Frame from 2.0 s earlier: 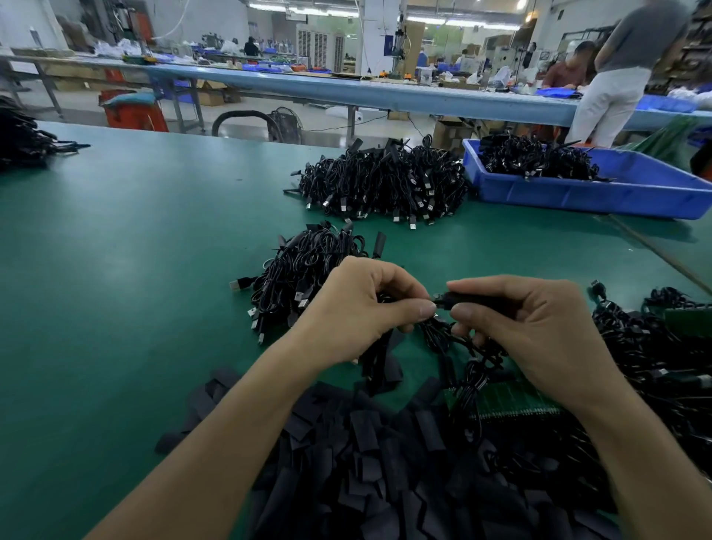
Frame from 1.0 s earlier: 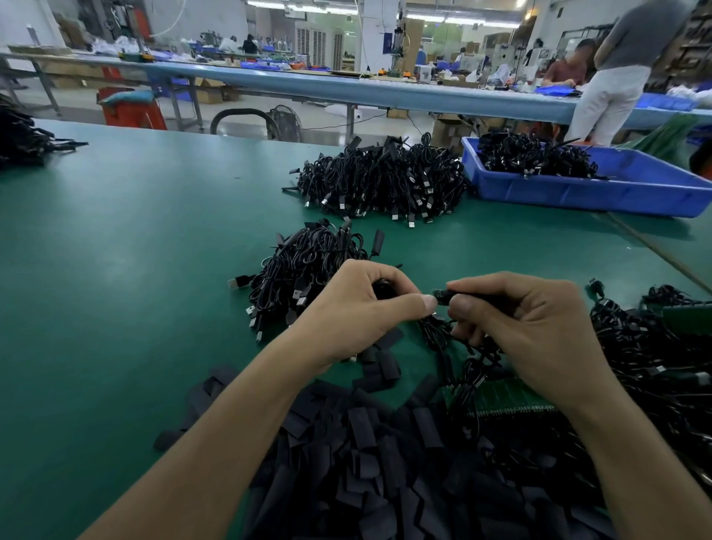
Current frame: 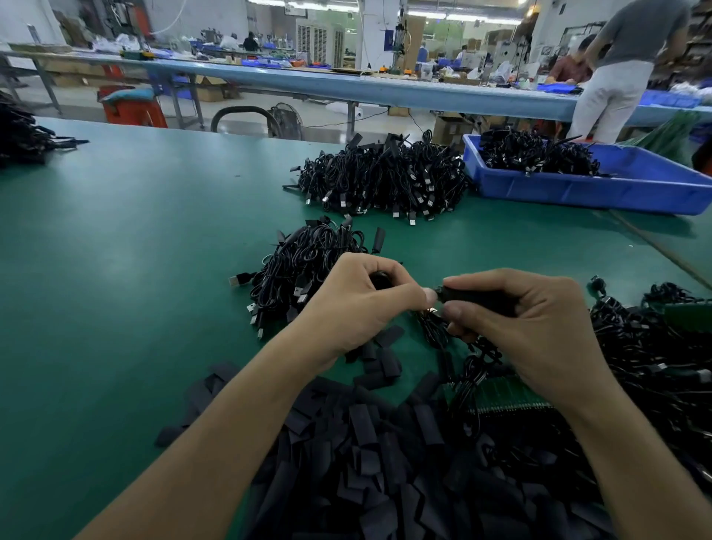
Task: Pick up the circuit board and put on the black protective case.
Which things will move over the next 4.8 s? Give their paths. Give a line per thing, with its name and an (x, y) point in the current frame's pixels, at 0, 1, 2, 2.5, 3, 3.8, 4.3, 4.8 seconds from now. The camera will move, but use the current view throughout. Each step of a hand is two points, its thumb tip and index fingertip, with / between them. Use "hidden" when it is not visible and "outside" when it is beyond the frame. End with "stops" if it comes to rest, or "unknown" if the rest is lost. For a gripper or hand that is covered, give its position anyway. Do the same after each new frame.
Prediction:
black protective sleeve: (478, 298) (476, 302) (458, 255) (462, 256) (518, 243) hidden hidden hidden
black USB cable with small circuit board: (383, 282) (390, 291) (405, 293) (407, 294) (443, 287) hidden hidden hidden
circuit board panel with attached cables: hidden hidden hidden hidden hidden (496, 333) (514, 325) (506, 330)
left hand: (434, 297)/(419, 312) (430, 301)/(427, 317) (440, 285)/(445, 307) (444, 282)/(448, 299) (447, 318)/(439, 280) (443, 276)/(436, 267) (491, 332)/(475, 327) (480, 330)/(475, 333)
right hand: (447, 308)/(443, 282) (443, 308)/(439, 280) (443, 270)/(477, 222) (451, 263)/(470, 218) (513, 243)/(535, 206) (487, 338)/(490, 326) (475, 336)/(500, 318) (479, 345)/(493, 331)

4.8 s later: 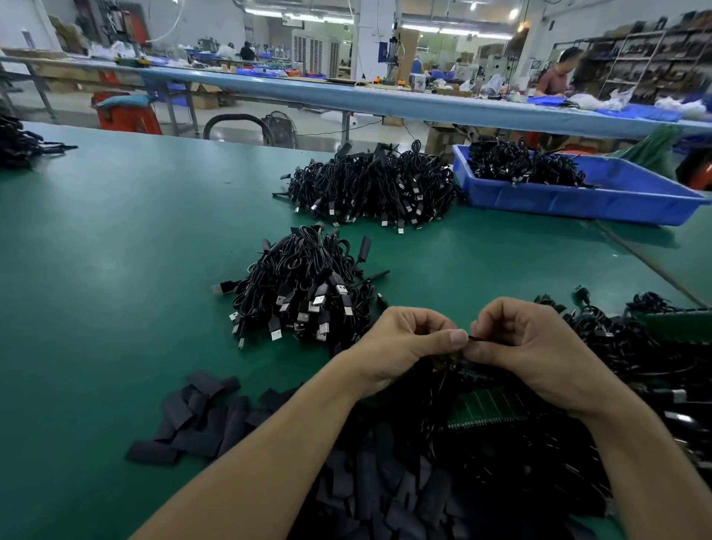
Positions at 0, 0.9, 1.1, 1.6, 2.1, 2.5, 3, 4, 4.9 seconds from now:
black protective sleeve: hidden hidden hidden (397, 357) (446, 289) (450, 295) (445, 297) (447, 310) (451, 311)
black USB cable with small circuit board: (443, 376) (356, 344) (355, 351) (339, 341) (343, 363) (342, 362) (344, 360) (381, 369) (387, 358)
circuit board panel with attached cables: (485, 341) (514, 345) stops
left hand: (462, 340)/(457, 343) (370, 248)/(382, 216) (362, 273)/(382, 240) (365, 263)/(385, 266) (374, 296)/(408, 277) (384, 300)/(401, 292) (389, 296)/(404, 293) (413, 330)/(390, 307) (401, 314)/(389, 314)
right hand: (461, 355)/(474, 341) (365, 392)/(362, 375) (336, 411)/(374, 406) (388, 354)/(405, 347) (426, 300)/(424, 270) (430, 298)/(423, 279) (421, 303)/(421, 278) (419, 313)/(418, 300) (424, 316)/(418, 297)

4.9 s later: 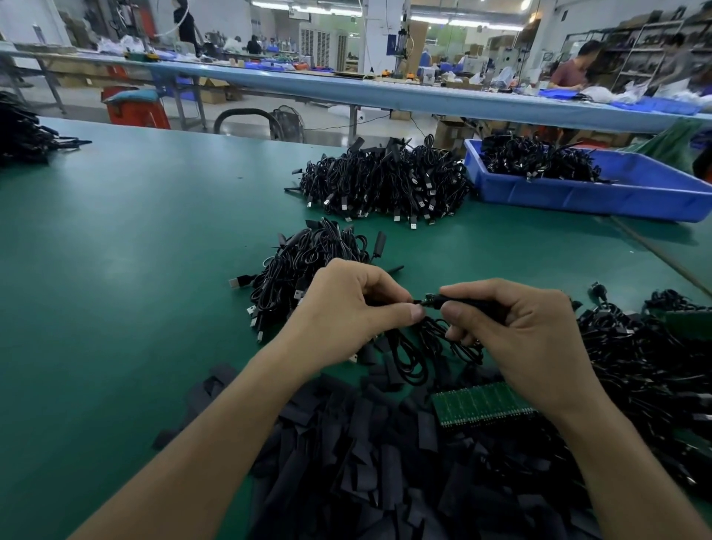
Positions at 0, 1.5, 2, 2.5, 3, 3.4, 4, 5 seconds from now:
black protective sleeve: (473, 306) (444, 272) (442, 272) (475, 260) (400, 293) (340, 321) (247, 362) (247, 362)
black USB cable with small circuit board: (407, 352) (438, 348) (439, 352) (452, 337) (328, 252) (311, 259) (317, 284) hidden
black USB cable with small circuit board: hidden hidden hidden hidden hidden hidden (478, 354) (383, 296)
circuit board panel with attached cables: (539, 340) (539, 340) (539, 340) (539, 340) (539, 340) (502, 334) (519, 328) (514, 342)
left hand: (421, 309)/(409, 309) (430, 301)/(428, 310) (431, 302)/(428, 311) (456, 318)/(439, 306) (323, 245)/(319, 235) (323, 262)/(302, 229) (493, 324)/(474, 326) (371, 208)/(379, 216)
right hand: (445, 311)/(440, 292) (432, 289)/(457, 245) (427, 290)/(449, 234) (460, 268)/(488, 238) (479, 316)/(479, 277) (497, 323)/(493, 310) (489, 330)/(498, 316) (495, 318)/(498, 306)

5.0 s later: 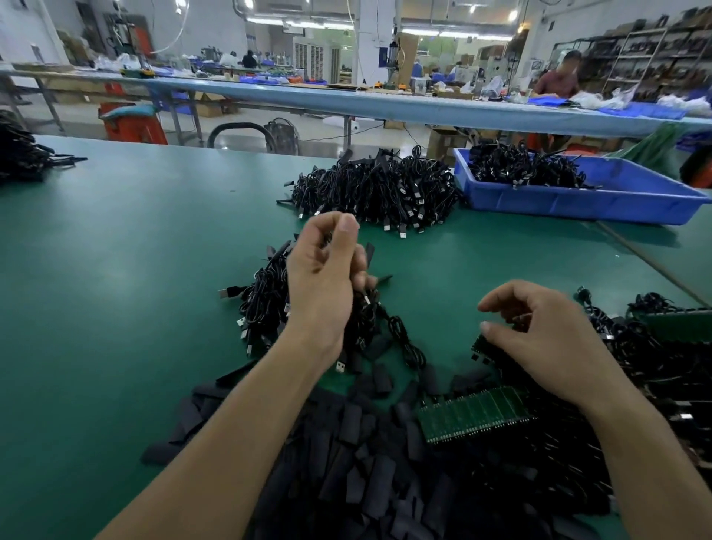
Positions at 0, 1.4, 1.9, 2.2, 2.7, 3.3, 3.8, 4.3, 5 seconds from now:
black protective sleeve: hidden (456, 292) (456, 299) (449, 301) (449, 314) (453, 322) (447, 315) (458, 315) (455, 316)
black USB cable with small circuit board: (365, 306) (363, 342) (358, 363) (359, 368) (363, 360) (365, 366) (364, 368) (370, 360) (376, 363)
left hand: (351, 222)/(359, 229) (389, 292)/(396, 287) (395, 297)/(400, 300) (398, 298)/(403, 302) (403, 308)/(409, 309) (406, 313)/(414, 319) (411, 311)/(402, 307) (407, 317)/(402, 323) (412, 323)/(405, 333)
right hand: (476, 325)/(478, 314) (430, 297)/(429, 275) (429, 300)/(430, 285) (425, 305)/(426, 282) (428, 325)/(422, 299) (436, 338)/(426, 318) (425, 325)/(419, 305) (437, 326)/(429, 302) (430, 324)/(423, 303)

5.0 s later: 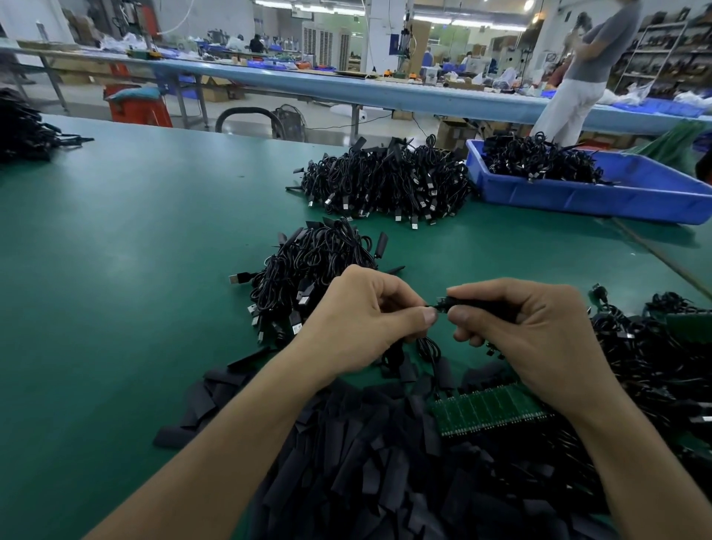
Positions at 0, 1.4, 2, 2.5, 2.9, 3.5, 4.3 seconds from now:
black protective sleeve: (481, 308) (453, 264) (453, 259) (420, 211) hidden hidden hidden
black USB cable with small circuit board: (394, 354) (431, 348) (436, 347) (399, 276) (318, 267) hidden hidden
circuit board panel with attached cables: (512, 344) (512, 344) (512, 344) (512, 344) (512, 344) (516, 342) (523, 328)
left hand: (433, 315)/(425, 325) (440, 299)/(442, 304) (446, 295)/(448, 308) (410, 274)/(411, 254) (320, 241)/(306, 233) (489, 316)/(477, 309) (497, 341)/(489, 345)
right hand: (454, 316)/(446, 294) (442, 282)/(464, 224) (440, 278)/(456, 214) (500, 258)/(519, 216) (491, 298)/(495, 316) (498, 341)/(501, 327) (500, 337)/(493, 317)

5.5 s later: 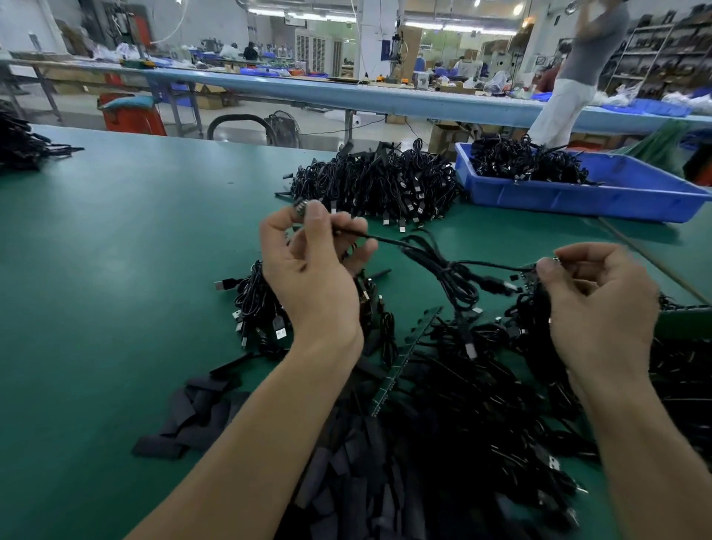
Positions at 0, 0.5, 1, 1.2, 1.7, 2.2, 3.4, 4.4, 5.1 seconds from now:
black protective sleeve: hidden hidden hidden hidden hidden (385, 352) (453, 291) (433, 317) (438, 309)
black USB cable with small circuit board: (439, 267) (313, 205) (357, 230) (353, 240) (344, 238) (353, 246) (380, 334) (383, 353) (382, 352)
circuit board panel with attached cables: (538, 278) (498, 285) (455, 288) stops
long green circuit board strip with cables: (405, 361) (401, 377) stops
left hand: (315, 207)/(317, 213) (332, 175)/(346, 165) (357, 230)/(357, 226) (351, 239)/(356, 233) (336, 237)/(344, 234) (344, 250)/(351, 218) (380, 282)/(374, 322) (398, 307)/(390, 341) (391, 301)/(397, 327)
right hand: (540, 255)/(555, 251) (470, 289)/(478, 249) (330, 392)/(342, 356) (350, 374)/(334, 352) (329, 430)/(332, 400) (367, 345)/(376, 351) (427, 292)/(422, 271) (414, 329)/(401, 299) (414, 315)/(406, 295)

